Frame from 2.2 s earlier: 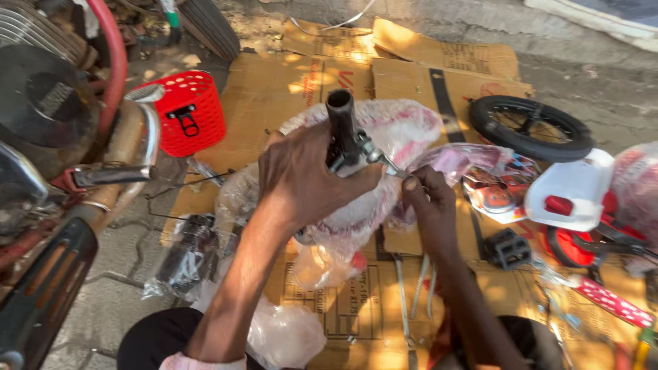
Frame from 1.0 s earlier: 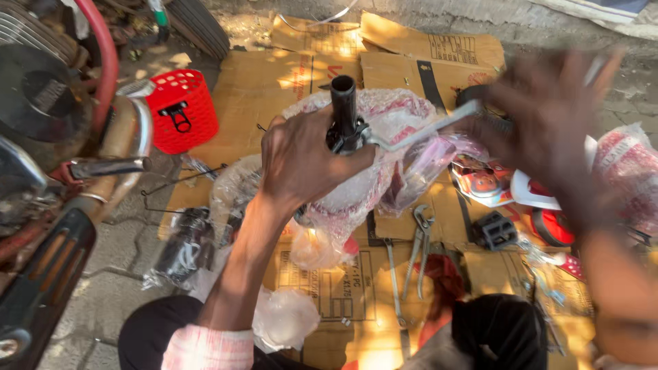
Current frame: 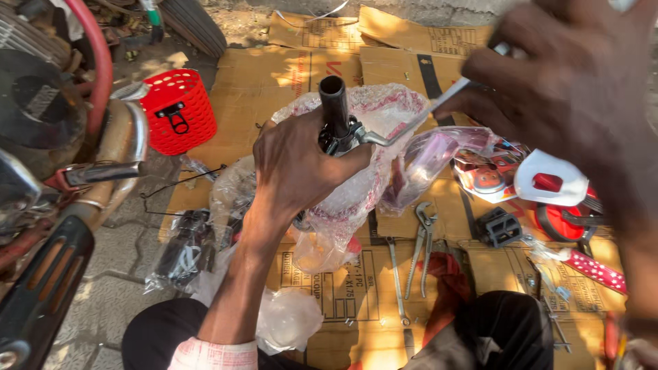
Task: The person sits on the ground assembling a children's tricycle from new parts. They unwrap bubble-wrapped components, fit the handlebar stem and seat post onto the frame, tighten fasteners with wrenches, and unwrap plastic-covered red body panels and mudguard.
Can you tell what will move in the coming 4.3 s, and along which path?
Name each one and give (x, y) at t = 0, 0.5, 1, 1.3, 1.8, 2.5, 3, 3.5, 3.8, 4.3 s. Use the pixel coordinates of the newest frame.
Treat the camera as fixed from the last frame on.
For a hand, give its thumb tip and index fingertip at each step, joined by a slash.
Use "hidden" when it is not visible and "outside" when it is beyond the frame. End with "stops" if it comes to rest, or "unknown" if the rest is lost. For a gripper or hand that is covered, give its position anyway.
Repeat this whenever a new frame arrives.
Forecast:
bubble-wrapped saddle with seat post: (347, 159) (327, 130) (355, 158) (383, 158) (334, 143) (358, 156) (462, 93) (441, 70) (435, 82) (445, 78)
offset ring wrench: (442, 101) (401, 89) (427, 154) (424, 100) (364, 169) (390, 284) (380, 259) stops
short bright red mudguard in plastic: (427, 164) (427, 164) (427, 164) (427, 164) (427, 164) (427, 164) (427, 164) (427, 164) (427, 164) (390, 194)
long dark red mudguard in plastic: (413, 142) (413, 142) (413, 142) (413, 142) (413, 142) (413, 142) (413, 142) (413, 142) (413, 142) (395, 165)
left hand: (363, 148)/(337, 143) (348, 141)/(326, 129) (373, 157)/(341, 144) (384, 153)/(355, 147) (344, 157)/(314, 147) (334, 176)/(309, 153) (416, 180)/(448, 155) (325, 231)/(327, 206) (330, 234)/(333, 211) (332, 227)/(325, 218)
right hand: (457, 120)/(477, 85) (417, 79)/(447, 51) (433, 153)/(442, 146) (467, 103)/(488, 71) (376, 168)/(379, 180) (411, 255)/(402, 239) (465, 132)/(462, 124) (453, 78)/(462, 72) (451, 104)/(462, 90) (448, 189)/(448, 185)

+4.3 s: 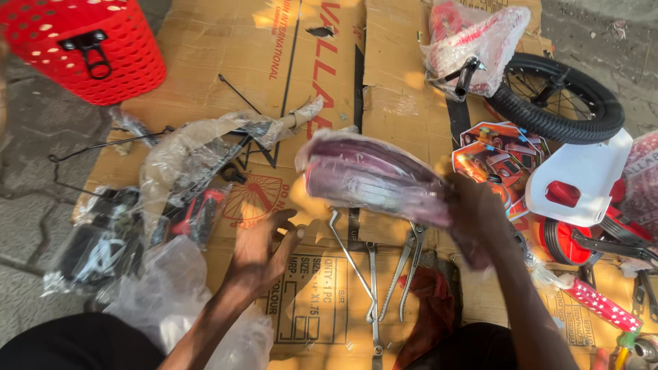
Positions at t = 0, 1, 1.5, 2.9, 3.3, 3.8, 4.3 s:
short bright red mudguard in plastic: (375, 193) (246, 218) (231, 215) (252, 250) (260, 239) (243, 253) (259, 257)
long dark red mudguard in plastic: (386, 164) (305, 236) (288, 230) (307, 296) stops
yellow screwdriver with green handle: (623, 351) (623, 351) (623, 351) (611, 332) (595, 316) (335, 155) (323, 158)
left hand: (296, 233)/(291, 216) (254, 228)/(236, 180) (277, 253)/(274, 234) (244, 177)/(244, 162) (271, 176)/(266, 153) (267, 173)/(270, 178) (291, 182)/(295, 183)
right hand: (444, 193)/(445, 187) (346, 253)/(351, 239) (275, 314)/(292, 260) (602, 314)/(607, 314) (613, 233)/(610, 242) outside outside/(356, 26)

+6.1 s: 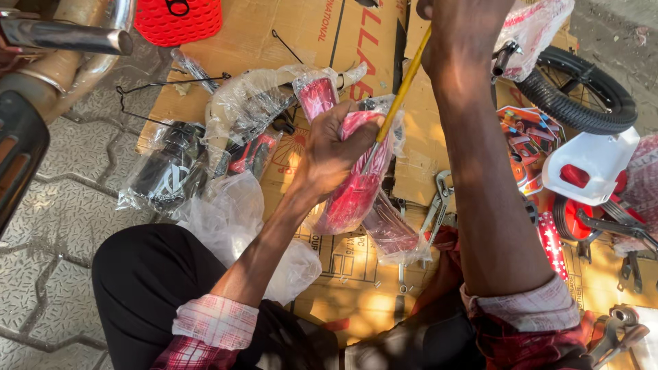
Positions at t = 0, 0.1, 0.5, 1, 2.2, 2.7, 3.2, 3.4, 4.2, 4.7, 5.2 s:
short bright red mudguard in plastic: (355, 173) (353, 173) (347, 168) (347, 167) (304, 114) (336, 82) (342, 80) (340, 79) (356, 83) (364, 126) (357, 135)
yellow screwdriver with green handle: hidden hidden (389, 117) (413, 145) (440, 181) hidden hidden hidden hidden hidden hidden
silver slip-joint pliers: (437, 209) (437, 209) (437, 209) (437, 209) (437, 209) (443, 200) (453, 208) (419, 190) (466, 203) (392, 204) (395, 213)
left hand: (373, 123)/(375, 127) (373, 122)/(376, 128) (367, 106)/(359, 120) (365, 96)/(355, 105) (315, 116)/(320, 123) (356, 130)/(350, 136) (361, 129)/(360, 126) (361, 128)/(360, 126) (366, 134)/(357, 131) (365, 150)/(363, 131) (365, 155)/(362, 125)

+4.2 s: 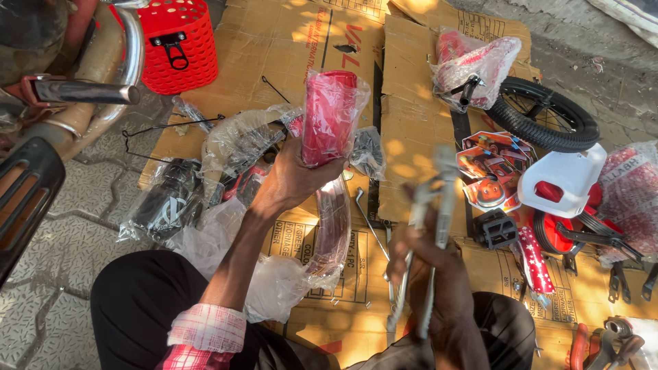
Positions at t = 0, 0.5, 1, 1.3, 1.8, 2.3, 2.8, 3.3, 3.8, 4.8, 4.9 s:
short bright red mudguard in plastic: (330, 120) (340, 157) (335, 165) (340, 163) (284, 91) (266, 143) (282, 171) (337, 201) (350, 196) (345, 223) (339, 210)
long dark red mudguard in plastic: (332, 216) (332, 216) (332, 216) (332, 216) (332, 216) (332, 216) (423, 166) (412, 190) (431, 196) (417, 185) (417, 185)
silver slip-joint pliers: (432, 221) (370, 226) (374, 235) (364, 229) (382, 208) (376, 219) stops
red and white star-patterned pad: (535, 260) (535, 260) (535, 260) (535, 260) (535, 260) (535, 260) (535, 260) (535, 260) (535, 260) (541, 252) (592, 261)
left hand: (341, 164)/(335, 162) (342, 178)/(340, 161) (343, 183)/(339, 156) (355, 179)/(343, 139) (308, 133)/(297, 119) (245, 103)/(253, 105) (240, 121)/(251, 125) (295, 166)/(285, 159) (369, 242)/(369, 229) (365, 262)/(360, 243) (362, 248)/(356, 231)
right hand: (416, 234)/(412, 199) (376, 247)/(361, 229) (362, 243)/(348, 256) (336, 247)/(329, 256) (369, 225)/(365, 219) (338, 227)/(348, 232) (406, 194)/(417, 185) (404, 206)/(395, 197) (437, 201)/(437, 185) (547, 277)/(560, 277) (574, 282)/(591, 287)

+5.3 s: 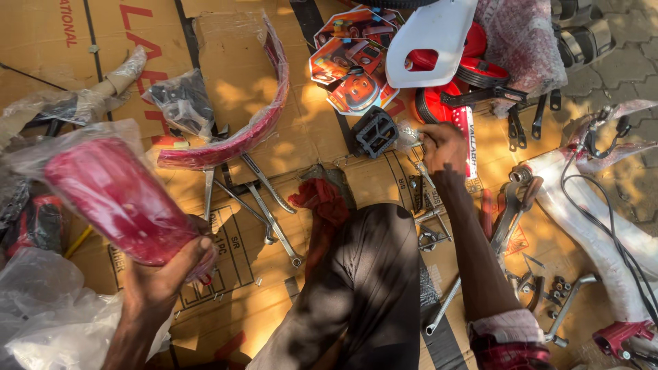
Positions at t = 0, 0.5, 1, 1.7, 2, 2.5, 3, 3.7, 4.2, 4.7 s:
short bright red mudguard in plastic: (118, 200) (104, 173) (70, 173) (99, 165) (101, 162) (81, 166) (66, 172) (66, 174) (66, 172) (127, 165)
small silver bolt: hidden hidden (195, 209) (180, 210) (172, 208) (166, 205) (166, 204) (166, 203) (167, 206) (165, 178)
left hand: (205, 242)/(203, 238) (188, 215)/(185, 206) (157, 213)/(160, 201) (164, 213)/(170, 199) (165, 209)/(170, 198) (159, 207)/(163, 195) (157, 206)/(155, 199) (152, 209)/(154, 206) (152, 209)/(155, 198) (178, 222)/(182, 214)
right hand: (428, 133)/(423, 125) (404, 113)/(410, 109) (201, 213)/(198, 199) (183, 213)/(181, 205) (181, 215)/(179, 204) (170, 208)/(167, 195) (174, 203)/(172, 194) (181, 195)/(176, 191) (180, 198)/(179, 194) (174, 167)/(176, 165)

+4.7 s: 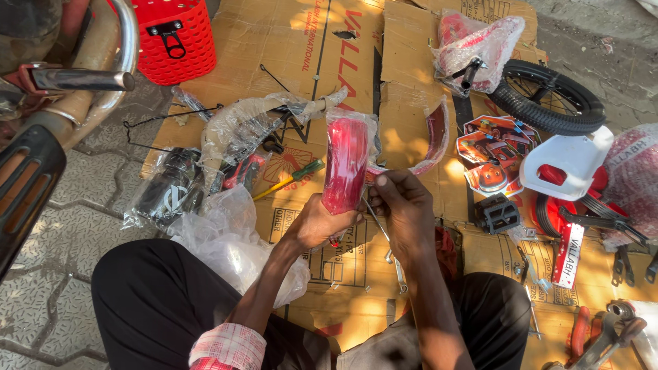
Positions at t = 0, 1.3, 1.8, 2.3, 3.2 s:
short bright red mudguard in plastic: (347, 164) (367, 177) (342, 172) (326, 242) (319, 252)
left hand: (360, 217)/(359, 213) (368, 228)/(350, 183) (336, 185)/(334, 147) (345, 202)/(355, 190) (354, 210)/(353, 199)
right hand: (382, 179)/(382, 178) (382, 179)/(385, 171) (362, 160)/(362, 166) (363, 191)/(361, 193) (359, 210)/(355, 198)

